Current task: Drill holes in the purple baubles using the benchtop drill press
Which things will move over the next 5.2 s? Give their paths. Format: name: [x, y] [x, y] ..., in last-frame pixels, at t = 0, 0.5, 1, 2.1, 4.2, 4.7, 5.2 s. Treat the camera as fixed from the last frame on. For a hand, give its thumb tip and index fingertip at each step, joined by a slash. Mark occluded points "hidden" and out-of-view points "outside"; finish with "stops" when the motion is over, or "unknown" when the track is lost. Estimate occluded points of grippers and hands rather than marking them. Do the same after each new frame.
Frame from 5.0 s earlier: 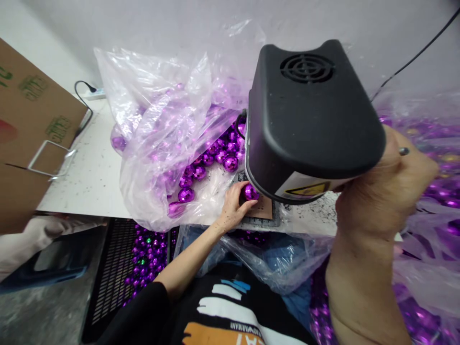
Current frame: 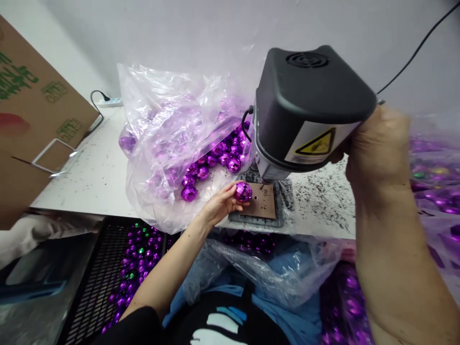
purple bauble: [244, 193] [252, 192] [260, 194] [260, 195] hidden hidden hidden
purple bauble: hidden hidden hidden hidden [228, 166] [243, 190] [253, 193]
drill press feed lever with red grip: hidden [372, 119] hidden [331, 196] [380, 139] [379, 131] [378, 123]
left hand: [238, 187]/[243, 184] [259, 199]/[253, 182] [269, 202]/[260, 186] [266, 202]/[260, 188] [230, 172]/[230, 159] [248, 195]/[246, 182] [258, 200]/[253, 183]

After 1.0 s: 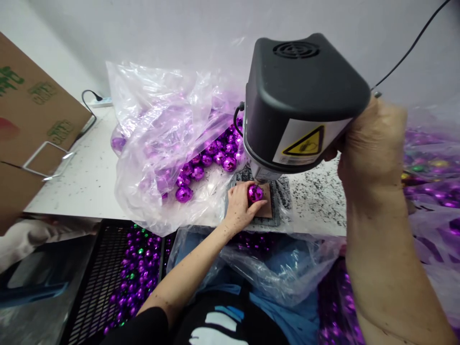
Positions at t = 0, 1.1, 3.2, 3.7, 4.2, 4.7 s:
purple bauble: hidden hidden [223, 165] [238, 190] [248, 192] [252, 191]
drill press feed lever with red grip: hidden [324, 196] [372, 136] [372, 127] [371, 119] [370, 111]
left hand: [265, 201]/[256, 185] [262, 201]/[255, 187] [226, 172]/[225, 158] [242, 196]/[241, 182] [253, 200]/[248, 182] [258, 200]/[250, 182]

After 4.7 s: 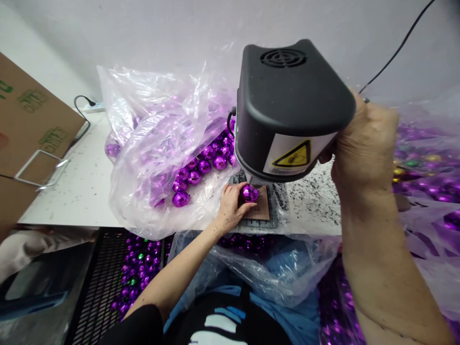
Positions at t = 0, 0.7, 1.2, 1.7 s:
purple bauble: [249, 194] [240, 188] [250, 195] [252, 196]
left hand: [255, 202]/[247, 185] [243, 188]/[240, 182] [257, 202]/[251, 188] [260, 203]/[252, 190]
right hand: [340, 87]/[318, 128] [338, 86]/[327, 130] [343, 84]/[322, 131] [350, 94]/[322, 137]

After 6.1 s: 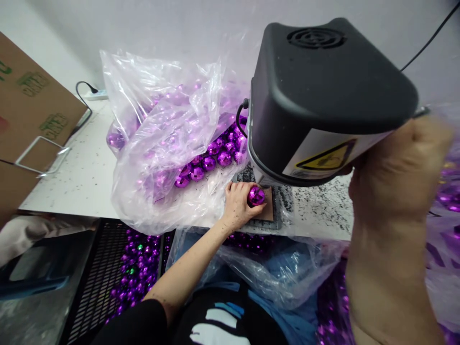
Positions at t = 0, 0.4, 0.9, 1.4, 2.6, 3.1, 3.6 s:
purple bauble: [257, 196] [256, 196] [257, 197] [257, 196] [245, 255] hidden hidden
purple bauble: hidden hidden hidden hidden hidden [217, 150] [239, 192]
drill press feed lever with red grip: [406, 132] [334, 204] [329, 206] [322, 206] [396, 144] [397, 141] [397, 131]
left hand: [263, 203]/[257, 189] [262, 203]/[257, 189] [263, 202]/[256, 189] [263, 202]/[256, 190] [248, 211]/[249, 198] [223, 157]/[220, 144] [237, 186]/[242, 184]
right hand: [385, 104]/[351, 148] [328, 199]/[319, 193] [325, 201]/[316, 196] [322, 205]/[312, 198] [376, 113]/[348, 148] [376, 111]/[345, 144] [383, 94]/[342, 136]

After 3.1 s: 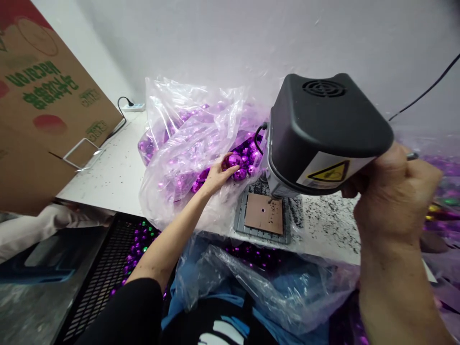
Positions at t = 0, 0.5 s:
purple bauble: [234, 161] [251, 201]
left hand: [239, 168]/[236, 156] [250, 195]/[254, 194]
right hand: [375, 141]/[352, 165] [380, 128]/[349, 158]

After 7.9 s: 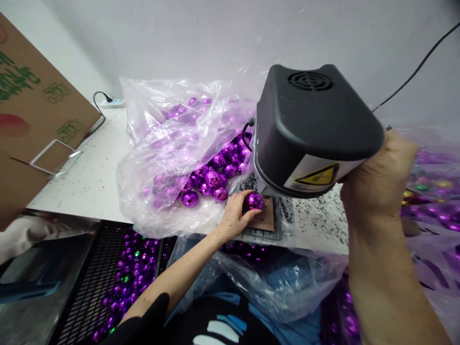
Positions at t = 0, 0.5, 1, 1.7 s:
left hand: [260, 209]/[253, 192] [264, 213]/[259, 194] [266, 212]/[259, 196] [265, 213]/[260, 199]

